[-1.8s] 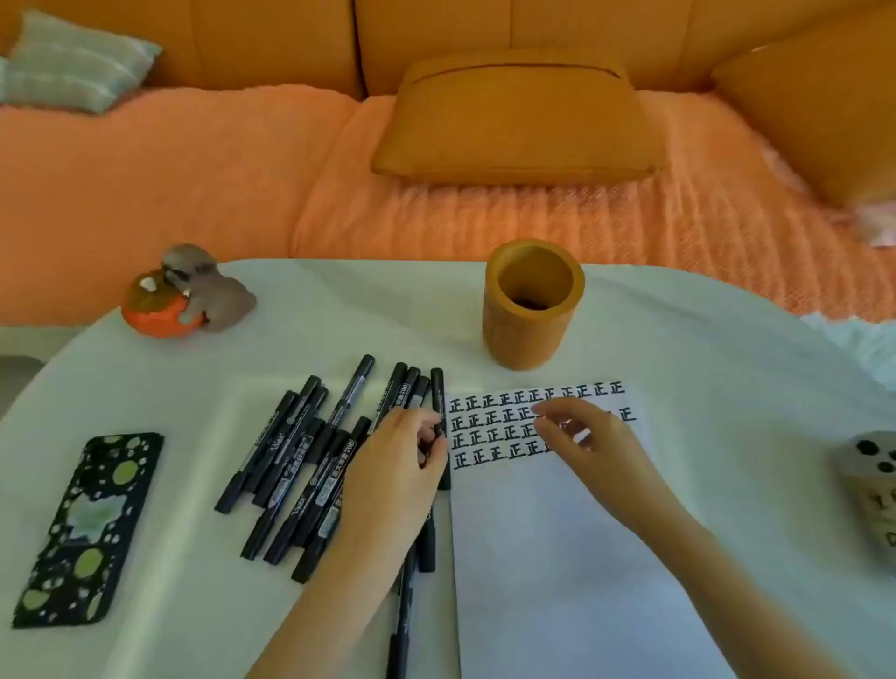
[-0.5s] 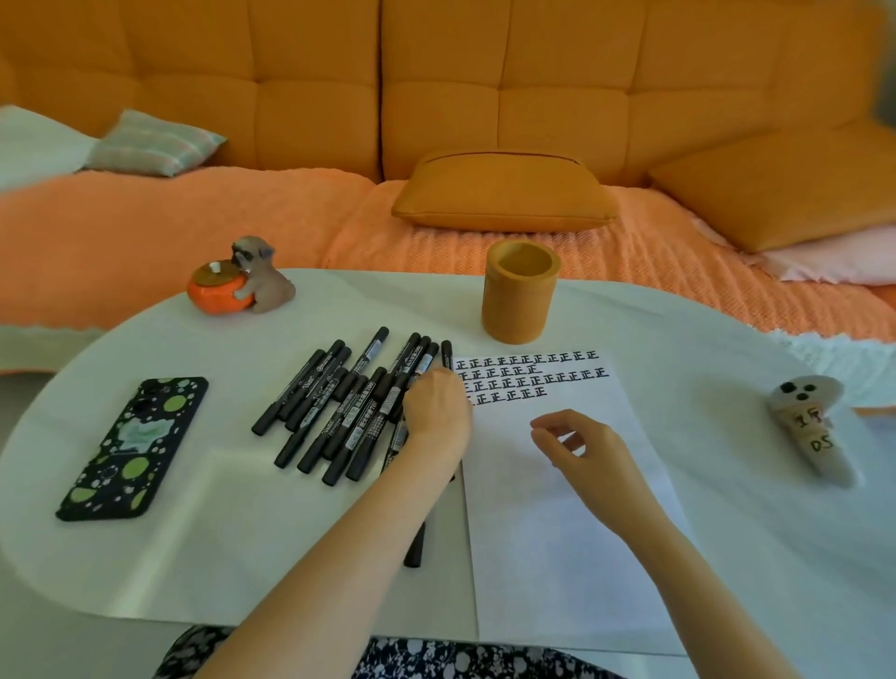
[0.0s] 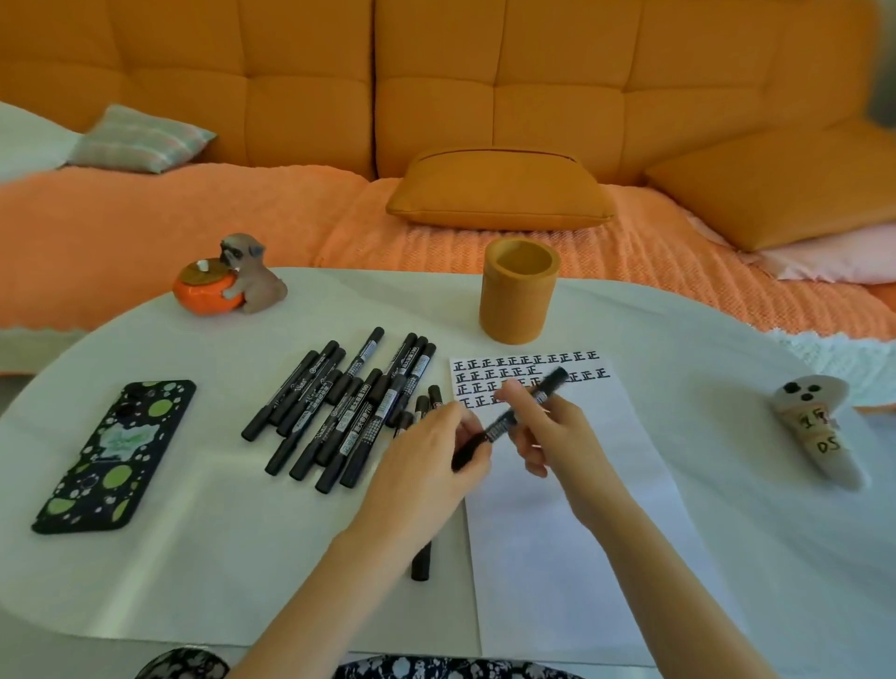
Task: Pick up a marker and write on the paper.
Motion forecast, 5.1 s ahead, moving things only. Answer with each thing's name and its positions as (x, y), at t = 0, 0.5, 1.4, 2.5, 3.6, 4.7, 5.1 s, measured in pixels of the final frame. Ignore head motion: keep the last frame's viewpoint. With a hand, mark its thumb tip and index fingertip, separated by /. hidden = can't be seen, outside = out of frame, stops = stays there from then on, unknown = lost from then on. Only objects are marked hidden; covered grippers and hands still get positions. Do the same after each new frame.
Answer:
black marker: (510, 417) (508, 411) (536, 380) (517, 393) stops
left hand: (490, 438)/(480, 431) (490, 429)/(493, 436) (482, 446)/(481, 421) (473, 432)/(478, 410) (466, 432)/(474, 416) stops
right hand: (503, 383)/(498, 411) (481, 402)/(497, 438) (508, 363)/(502, 376) (483, 383)/(492, 401) (488, 393)/(499, 406) (482, 389)/(492, 404) (484, 390)/(493, 402)

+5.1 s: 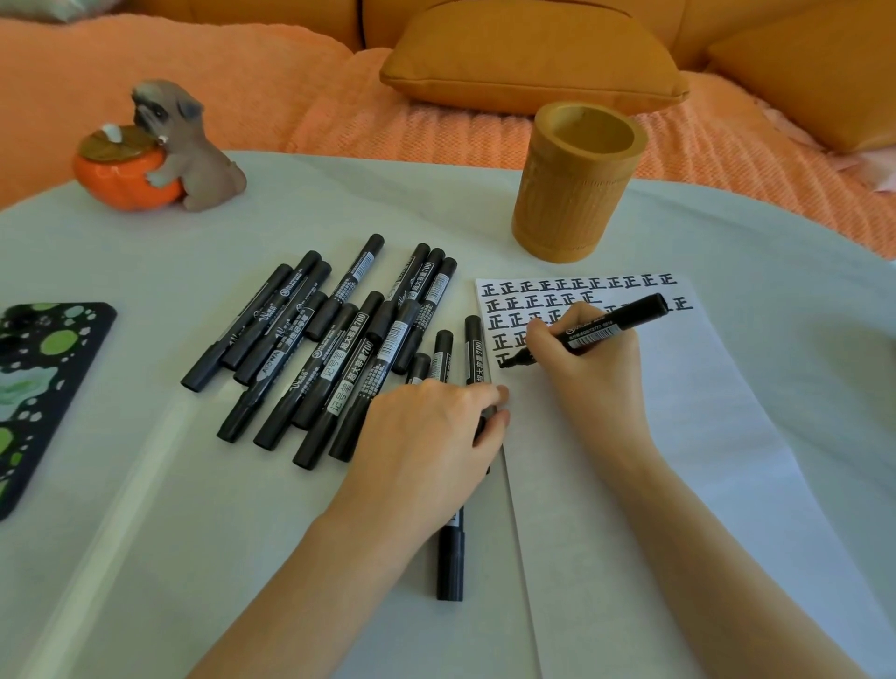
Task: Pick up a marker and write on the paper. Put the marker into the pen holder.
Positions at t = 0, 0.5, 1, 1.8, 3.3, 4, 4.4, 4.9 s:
black marker: (587, 333) (589, 332) (596, 330) (620, 323) (523, 321) (658, 28) (586, 130) (586, 130)
black marker: (479, 378) (479, 378) (479, 378) (479, 378) (479, 378) (479, 378) (479, 378) (467, 353)
left hand: (516, 386)/(519, 367) (516, 386)/(519, 369) (517, 385)/(519, 367) (523, 384)/(499, 356) (513, 326)/(516, 320) (504, 366)/(501, 350) (527, 374)/(490, 308) (471, 353)/(449, 303)
right hand: (533, 324)/(546, 341) (537, 329)/(556, 347) (547, 331)/(567, 348) (575, 296)/(586, 333) (557, 297)/(562, 310) (640, 39)/(643, 30) (598, 89)/(618, 98) (529, 325)/(512, 344)

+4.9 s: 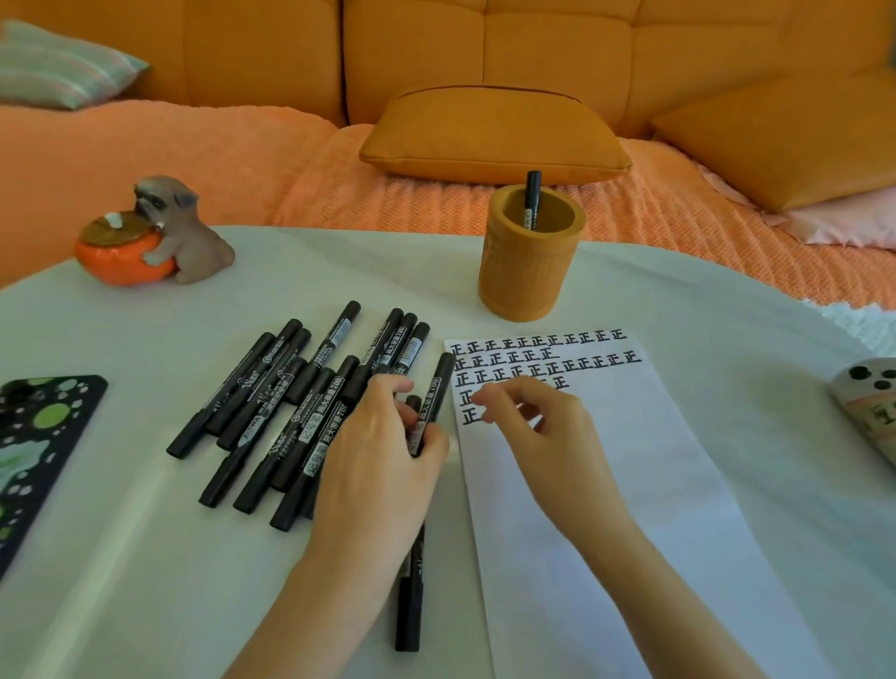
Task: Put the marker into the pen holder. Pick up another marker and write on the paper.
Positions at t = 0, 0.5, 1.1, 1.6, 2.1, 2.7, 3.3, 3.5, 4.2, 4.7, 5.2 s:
black marker: (427, 417) (490, 406) (504, 403) (519, 406) (562, 382) (550, 385) stops
left hand: (435, 414)/(415, 369) (500, 421)/(474, 404) (505, 426)/(498, 453) (517, 432)/(502, 441) (507, 498)/(518, 477) stops
right hand: (486, 387)/(472, 405) (481, 387)/(489, 414) (493, 382)/(500, 410) (515, 373)/(526, 410) (516, 361)/(519, 390) (509, 369)/(518, 407) (510, 370)/(516, 405) (514, 370)/(519, 407) (514, 382)/(528, 413) (517, 373)/(529, 413) (507, 373)/(511, 407)

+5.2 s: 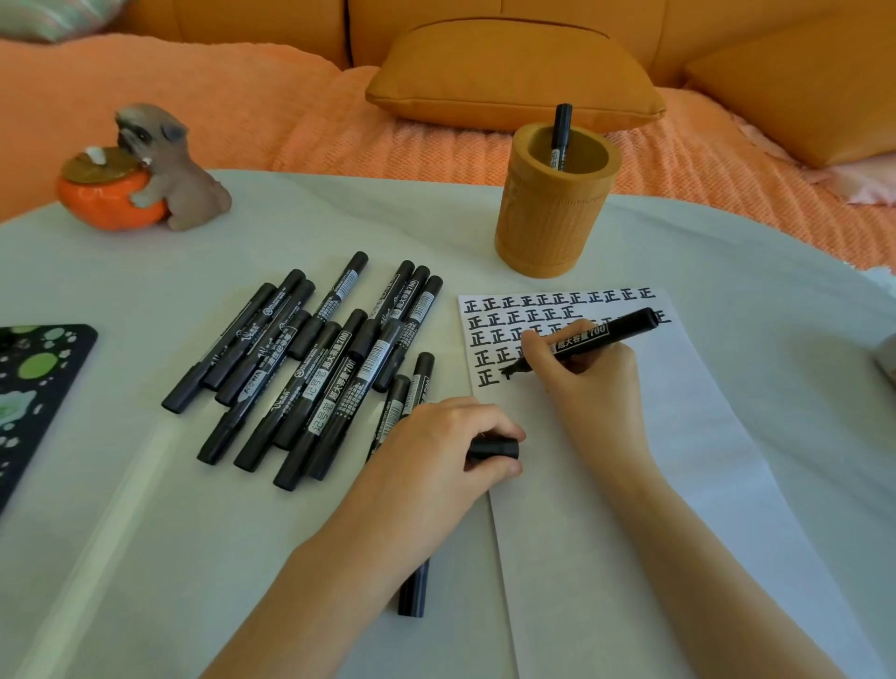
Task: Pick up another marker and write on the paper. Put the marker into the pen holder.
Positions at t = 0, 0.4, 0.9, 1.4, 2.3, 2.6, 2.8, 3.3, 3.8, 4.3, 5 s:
black marker: (582, 343) (584, 344) (583, 344) (592, 342) (641, 334) (615, 345) (591, 354) (565, 367) (531, 347) (502, 373) (658, 59)
left hand: (528, 459)/(537, 435) (528, 459)/(537, 435) (528, 459)/(537, 435) (528, 461)/(536, 437) (522, 417)/(529, 378) (516, 402)/(496, 373) (527, 404)/(507, 376) (529, 408)/(512, 387) (502, 368)/(500, 361) (499, 370)/(492, 373) (471, 404)/(444, 373)
right hand: (529, 330)/(531, 367) (532, 336)/(542, 370) (527, 336)/(539, 367) (542, 336)/(560, 366) (602, 291)/(585, 338) (568, 312)/(609, 360) (544, 323)/(573, 370) (528, 346)/(548, 388) (557, 297)/(537, 409) (498, 385)/(490, 363) (646, 62)/(676, 41)

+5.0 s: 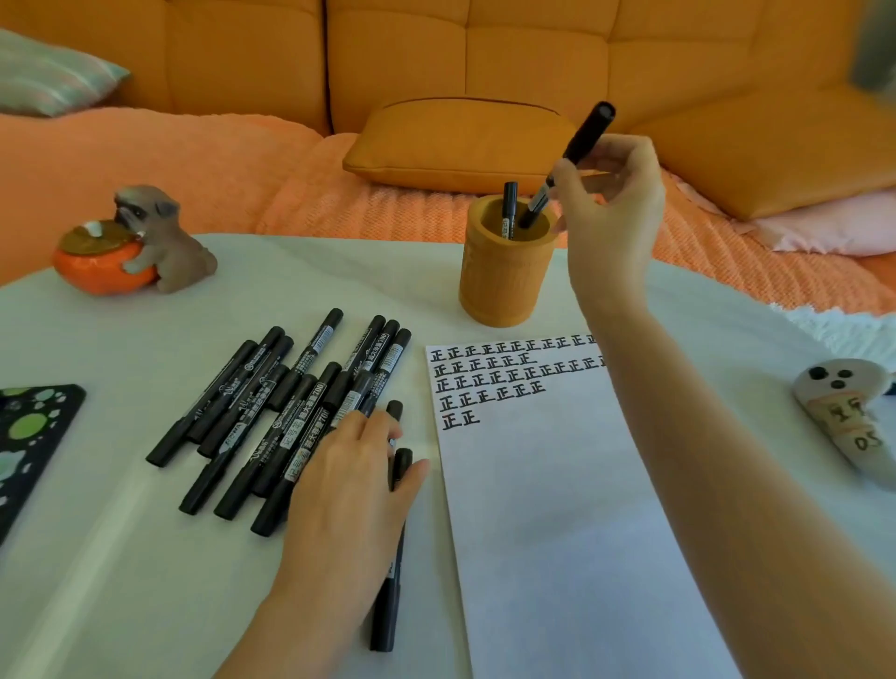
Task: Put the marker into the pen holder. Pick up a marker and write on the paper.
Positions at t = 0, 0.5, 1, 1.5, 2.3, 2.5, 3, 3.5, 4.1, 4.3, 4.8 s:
black marker: (564, 167) (509, 225) stops
black marker: (393, 546) (396, 545) (401, 493) (451, 428) (477, 421) (480, 422) (482, 421) (564, 381) (543, 389) stops
left hand: (432, 447)/(408, 419) (433, 451)/(424, 425) (427, 416)/(424, 395) (434, 407)/(445, 390) (481, 444)/(484, 461) (487, 442)/(487, 468) (494, 451)/(485, 453) (486, 489)/(475, 467) (485, 494)/(478, 481) stops
right hand: (562, 162)/(582, 148) (525, 213)/(554, 165) (450, 361)/(442, 399) (442, 410)/(450, 423) (472, 396)/(479, 428) (475, 395)/(479, 439) (480, 393)/(482, 423) (523, 357)/(527, 378) (513, 371)/(528, 409) (509, 371)/(520, 408) (513, 372)/(516, 406)

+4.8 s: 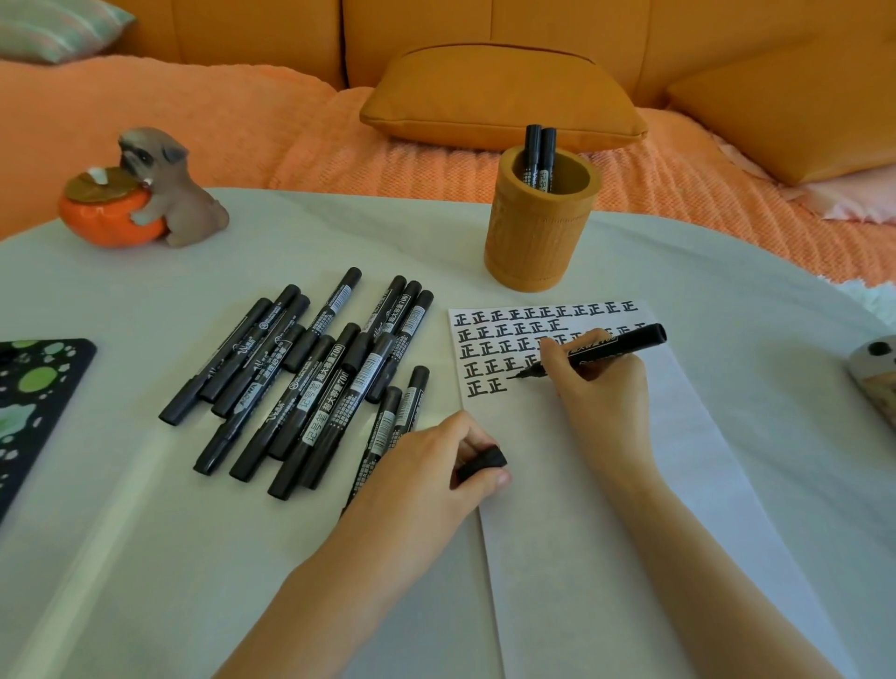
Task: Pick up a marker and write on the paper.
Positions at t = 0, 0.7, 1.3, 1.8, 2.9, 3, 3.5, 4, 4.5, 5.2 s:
black marker: (592, 351) (591, 355) (594, 353) (590, 354) (588, 357) (589, 356) (599, 354) (637, 335) (591, 361) (553, 377)
left hand: (515, 465)/(509, 453) (516, 464)/(507, 452) (516, 465)/(505, 451) (518, 463)/(506, 448) (517, 465)/(507, 454) (517, 465)/(507, 454) (518, 466)/(507, 453) (520, 453)/(514, 439) (514, 425)/(494, 399) (522, 425)/(517, 411)
right hand: (546, 338)/(548, 374) (549, 345)/(557, 375) (550, 341)/(565, 377) (548, 340)/(563, 384) (541, 349)/(553, 378) (542, 348)/(553, 377) (559, 349)/(573, 376) (580, 315)/(598, 327) (559, 328)/(556, 374) (524, 354)/(537, 395)

